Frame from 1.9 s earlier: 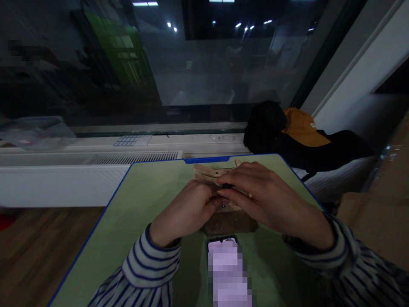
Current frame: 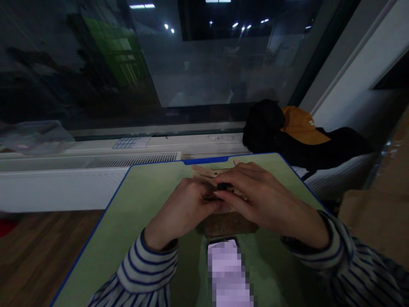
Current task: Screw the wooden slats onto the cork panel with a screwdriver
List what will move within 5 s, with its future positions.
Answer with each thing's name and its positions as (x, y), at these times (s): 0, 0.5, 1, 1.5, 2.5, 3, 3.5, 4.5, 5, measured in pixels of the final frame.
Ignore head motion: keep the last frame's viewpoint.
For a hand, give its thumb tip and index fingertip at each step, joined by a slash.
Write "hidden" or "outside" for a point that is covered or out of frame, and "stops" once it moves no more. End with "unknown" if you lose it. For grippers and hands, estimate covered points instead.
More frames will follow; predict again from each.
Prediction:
small black screwdriver: (223, 186) (219, 188) (221, 186) (217, 187) (219, 189) (220, 188) (221, 187) (216, 187) (215, 189)
right hand: (219, 194)/(214, 183) (218, 197)/(209, 186) (218, 195)/(211, 182) (216, 193)/(207, 183) (218, 197)/(209, 188) (219, 197)/(204, 182) stops

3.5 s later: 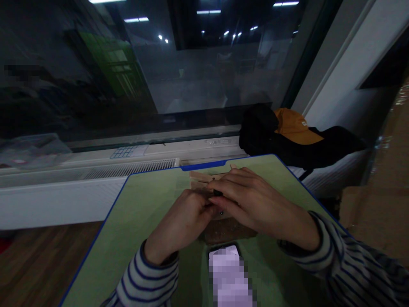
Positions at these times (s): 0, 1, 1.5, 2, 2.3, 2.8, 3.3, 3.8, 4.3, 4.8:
left hand: (216, 206)/(223, 212) (215, 206)/(216, 213) (216, 206)/(219, 216) (213, 205)/(216, 211) (215, 206)/(220, 215) (212, 204)/(212, 213) (215, 207)/(221, 218) (212, 205)/(213, 216) (215, 208)/(221, 217) (216, 207)/(222, 216)

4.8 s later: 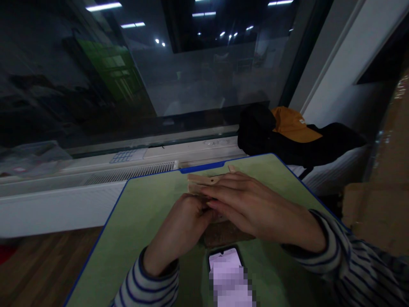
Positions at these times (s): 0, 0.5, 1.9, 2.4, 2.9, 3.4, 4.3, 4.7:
left hand: (215, 209)/(221, 218) (215, 208)/(219, 214) (213, 208)/(220, 215) (215, 207)/(216, 216) (213, 209)/(216, 220) (213, 207)/(210, 216) (213, 209)/(213, 217) (215, 211)/(219, 218)

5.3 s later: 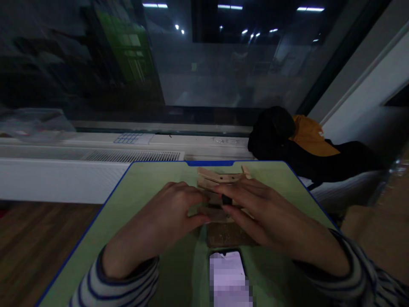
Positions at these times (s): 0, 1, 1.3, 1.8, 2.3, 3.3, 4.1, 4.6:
small black screwdriver: (227, 200) (235, 205) (232, 205) (233, 209) (230, 208) hidden (233, 207) hidden
left hand: (213, 220)/(217, 207) (208, 223)/(201, 223) (207, 218)/(203, 221) (204, 216)/(202, 221) (205, 217)/(201, 223) (205, 217)/(203, 222) (207, 219)/(200, 225) (207, 220)/(203, 223)
right hand: (229, 212)/(212, 193) (236, 218)/(224, 198) (233, 218)/(218, 199) (236, 219)/(222, 200) (233, 219)/(216, 200) (235, 225)/(212, 208) (235, 217)/(223, 197) (236, 220)/(219, 205)

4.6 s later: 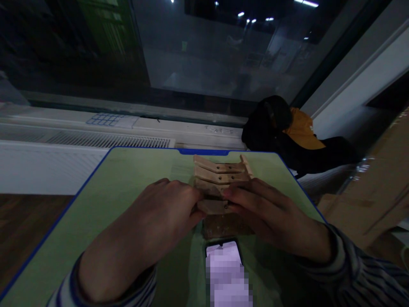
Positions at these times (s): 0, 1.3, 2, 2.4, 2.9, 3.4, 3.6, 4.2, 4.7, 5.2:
left hand: (204, 212)/(199, 214) (222, 197)/(223, 192) (225, 201)/(221, 203) (225, 198)/(222, 205) (221, 200)/(215, 214) (223, 201)/(221, 209) (224, 202)/(220, 212) (224, 202)/(219, 211) (223, 203)/(222, 205) (224, 203)/(224, 204)
right hand: (238, 212)/(222, 197) (237, 208)/(221, 196) (235, 206)/(221, 192) (232, 202)/(222, 190) (229, 205)/(222, 196) (230, 204)/(218, 189) (227, 205)/(216, 191) (231, 205)/(213, 187) (231, 202)/(218, 187) (237, 203)/(220, 188)

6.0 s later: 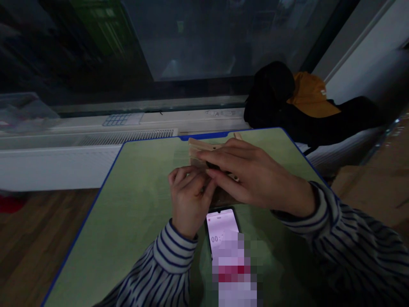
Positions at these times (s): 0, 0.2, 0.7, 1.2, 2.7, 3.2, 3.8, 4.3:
left hand: (214, 177)/(214, 182) (214, 176)/(214, 181) (216, 177)/(213, 184) (217, 176)/(221, 174) (215, 178)/(215, 182) (215, 177)/(219, 177) (213, 178)/(214, 183) (216, 177)/(216, 180)
right hand: (212, 173)/(197, 157) (212, 173)/(198, 158) (212, 171)/(201, 158) (214, 169)/(203, 156) (214, 173)/(205, 157) (214, 172)/(203, 155) (214, 173)/(200, 157) (212, 169)/(206, 153)

